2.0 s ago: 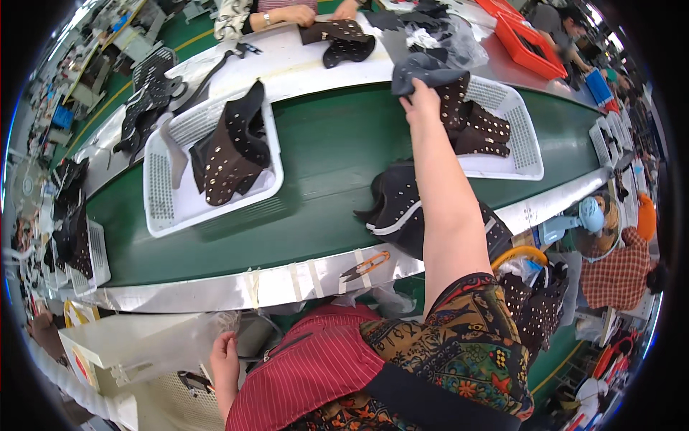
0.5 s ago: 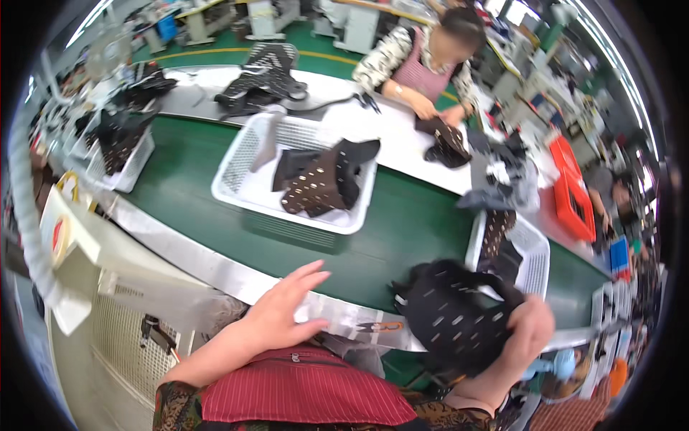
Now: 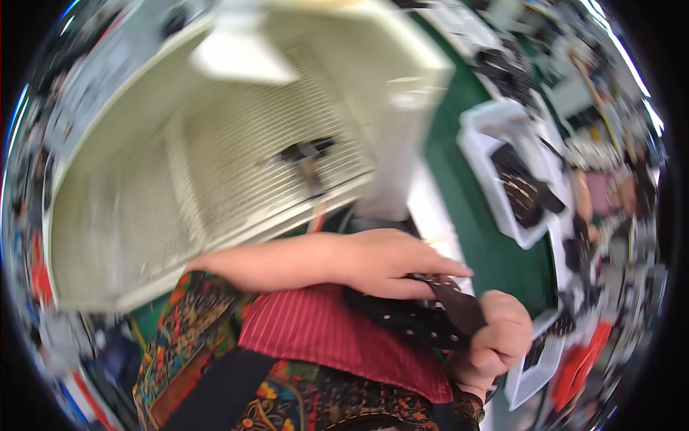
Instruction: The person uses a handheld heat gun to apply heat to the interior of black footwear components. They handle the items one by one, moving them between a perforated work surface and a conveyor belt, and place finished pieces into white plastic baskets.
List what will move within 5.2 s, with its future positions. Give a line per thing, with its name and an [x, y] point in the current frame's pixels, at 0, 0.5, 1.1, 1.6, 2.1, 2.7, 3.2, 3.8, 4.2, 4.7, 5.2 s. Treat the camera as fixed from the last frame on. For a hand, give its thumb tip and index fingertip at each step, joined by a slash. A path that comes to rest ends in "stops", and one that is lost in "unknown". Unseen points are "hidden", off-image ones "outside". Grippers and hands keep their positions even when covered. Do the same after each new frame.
black handheld heat gun: [307, 156] [307, 156] [307, 156] [302, 159] [305, 153] [252, 139] [260, 136] [259, 138] [264, 160] [261, 180] [252, 183]
dark studded boot upper: [425, 312] [174, 230] [172, 184] [198, 171] [211, 164] [208, 165] [206, 166] [205, 166] [205, 176] [208, 177] [195, 182]
left hand: [427, 295]/[464, 275] [183, 226]/[181, 201] [147, 188]/[148, 173] [202, 156]/[200, 153] [198, 144]/[205, 149] [194, 146]/[204, 149] [195, 147]/[205, 149] [195, 148]/[205, 150] [200, 156]/[208, 157] [202, 161]/[209, 163] [183, 191]/[191, 186]
right hand: [452, 372]/[470, 342] [210, 286]/[210, 226] [228, 154]/[230, 154] [313, 151]/[322, 137] [308, 161]/[318, 161] [253, 161]/[265, 143] [263, 162]/[271, 147] [258, 166]/[269, 147] [263, 183]/[270, 166] [263, 199]/[268, 184] [253, 204]/[253, 190]

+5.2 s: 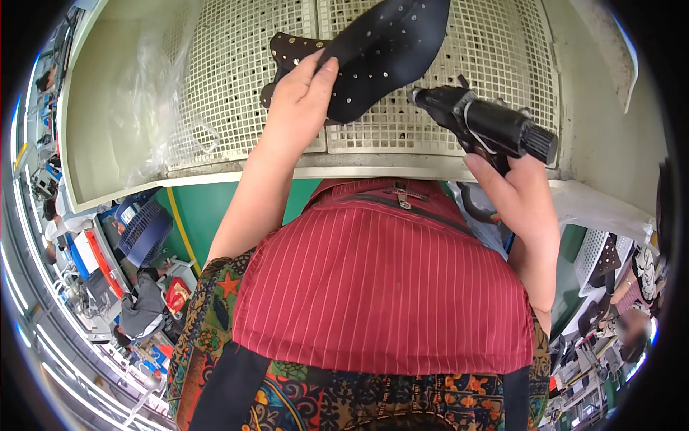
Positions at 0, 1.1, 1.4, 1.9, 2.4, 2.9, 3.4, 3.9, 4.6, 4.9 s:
black handheld heat gun: [482, 126] [433, 134] [477, 117] [490, 145] [527, 119] [521, 171] [521, 171] [521, 171] [560, 113] [623, 101]
dark studded boot upper: [371, 59] [364, 74] [365, 70] [365, 62] [344, 93] [437, 92] [372, 49] [391, 38] [410, 49] [409, 51]
left hand: [333, 61]/[340, 53] [319, 100]/[323, 77] [326, 93]/[332, 72] [330, 71]/[335, 57] [312, 16]/[331, 4] [333, 41]/[312, 4] [302, 77]/[331, 67] outside [381, 15]/[383, 25] [373, 20]/[377, 27]
right hand: [473, 158]/[473, 132] [437, 164]/[441, 131] [469, 155]/[471, 127] [481, 177]/[487, 147] [540, 135]/[550, 133] [512, 37]/[507, 30] outside [469, 93]/[462, 88] [530, 117]/[520, 111] [496, 87]/[505, 64]

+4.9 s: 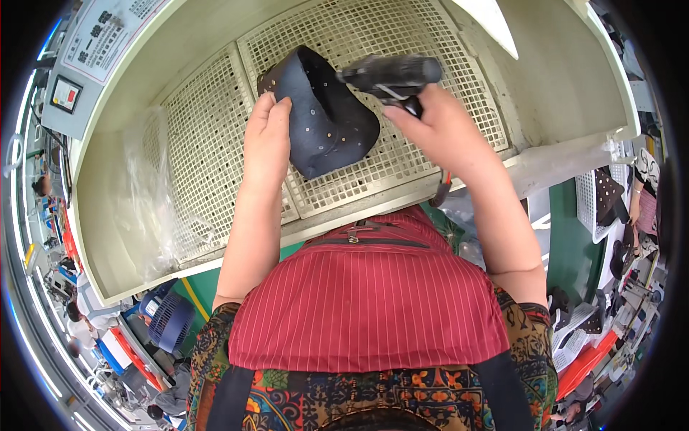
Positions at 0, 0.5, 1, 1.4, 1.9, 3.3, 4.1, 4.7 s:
black handheld heat gun: [392, 79] [392, 82] [431, 123] [428, 150] [441, 154] hidden [467, 132] [467, 132]
dark studded boot upper: [323, 114] [327, 115] [330, 130] [331, 132] [330, 137] [426, 144] [594, 298] [578, 380]
left hand: [287, 101]/[292, 106] [297, 103]/[303, 108] [302, 133]/[316, 130] [304, 144]/[320, 140] [301, 156]/[317, 152] [359, 143]/[401, 112] [572, 340]/[585, 336] [553, 360]/[563, 356]
right hand: [394, 111]/[399, 85] [404, 111]/[412, 85] [445, 150]/[445, 124] [444, 171]/[449, 147] [452, 180]/[454, 159] [445, 241]/[437, 207] [581, 364]/[592, 353] [578, 401]/[582, 404]

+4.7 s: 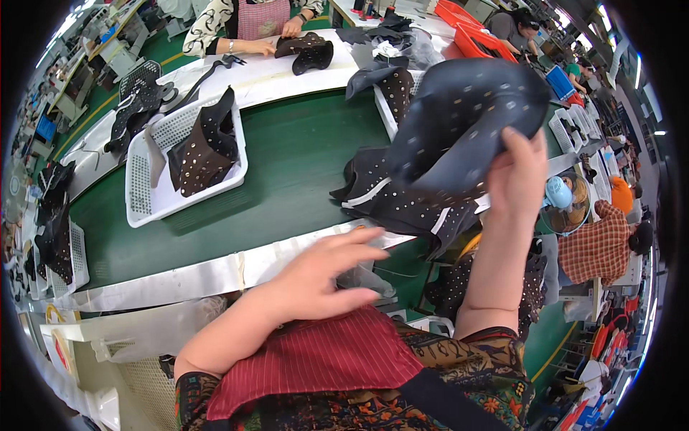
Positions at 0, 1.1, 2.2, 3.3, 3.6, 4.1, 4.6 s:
black handheld heat gun: [168, 366] [168, 366] [168, 366] [168, 366] [168, 360] [168, 352] [162, 365]
dark studded boot upper: [468, 124] [446, 107] stops
dark studded boot upper: [207, 149] [207, 149] [209, 149] [153, 410] outside outside outside
left hand: [365, 290]/[376, 247] [252, 272]/[257, 274] [224, 351]/[225, 348] [185, 400]/[168, 376] outside unknown
right hand: [506, 127]/[514, 103] [473, 105]/[468, 107] [220, 125]/[228, 125] [184, 411]/[177, 403] outside [187, 352]/[176, 331] [174, 368]/[174, 354]

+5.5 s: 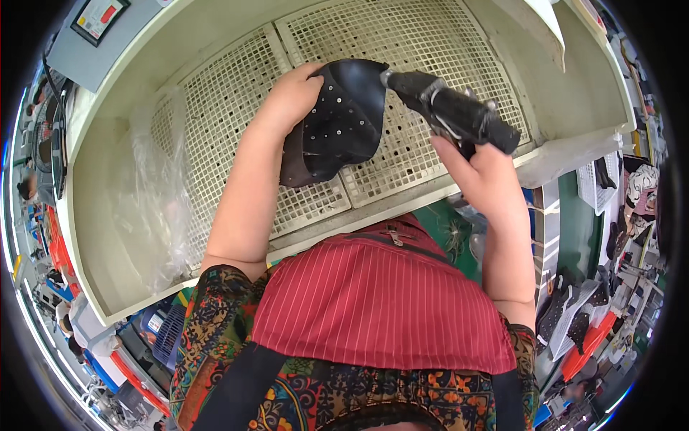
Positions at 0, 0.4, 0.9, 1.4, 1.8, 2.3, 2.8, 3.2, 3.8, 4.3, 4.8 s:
black handheld heat gun: [450, 111] [455, 145] [479, 123] [453, 124] [469, 101] [478, 110] [488, 120] stops
dark studded boot upper: [337, 119] [336, 120] [339, 121] [337, 119] [330, 95] [504, 153] [627, 240] [632, 186] [609, 161] stops
dark studded boot upper: [623, 238] [623, 238] [623, 238] [623, 238] [623, 238] [623, 238] [623, 238] [623, 238] [623, 238] [609, 174] [600, 236]
left hand: [318, 80]/[322, 69] [320, 80]/[327, 70] [322, 82]/[327, 71] [318, 90]/[328, 77] [275, 77]/[287, 55] [522, 121]/[532, 99] [592, 224]/[601, 189] [538, 179]/[542, 163] [531, 184]/[532, 170] [539, 199]/[543, 185] [584, 277]/[614, 190]
right hand: [442, 149]/[445, 121] [456, 175]/[465, 149] [467, 156]/[472, 142] [441, 160]/[447, 128] [460, 120]/[464, 112] [556, 267]/[559, 214] [621, 267]/[628, 255] [632, 208]/[632, 203] [624, 231]/[614, 231] [638, 203]/[635, 197] [650, 257]/[653, 233]

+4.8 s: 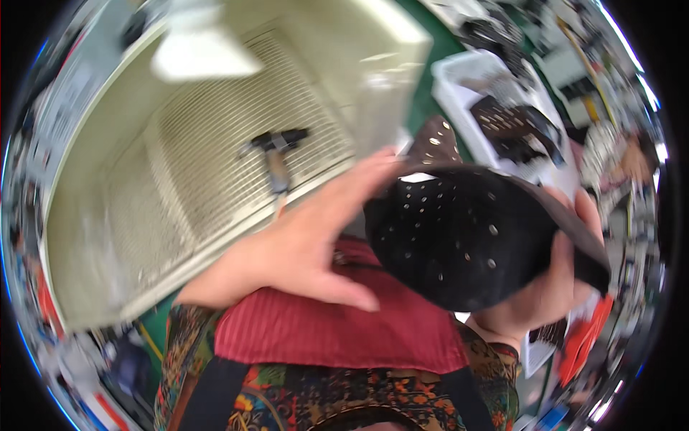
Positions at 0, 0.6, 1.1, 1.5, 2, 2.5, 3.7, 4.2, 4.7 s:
black handheld heat gun: [276, 150] [276, 150] [295, 142] [252, 140] [204, 198] [207, 214] [298, 140] [314, 139] [314, 139]
dark studded boot upper: [474, 232] [159, 207] [170, 199] [180, 193] [181, 193] [181, 194] [152, 177] [392, 219] [533, 235]
left hand: [368, 303]/[392, 159] [103, 204]/[105, 191] [160, 179]/[162, 170] [167, 161]/[173, 154] [170, 160]/[177, 154] [169, 161]/[178, 154] [107, 177]/[114, 162] [335, 170]/[357, 155] [480, 199]/[496, 142]
right hand: [566, 236]/[572, 187] [235, 166]/[237, 139] [294, 166]/[310, 165] [254, 179]/[255, 155] [207, 220]/[214, 203] [213, 234]/[221, 212] [289, 158]/[301, 150] [433, 278]/[419, 223] [557, 255]/[567, 234]

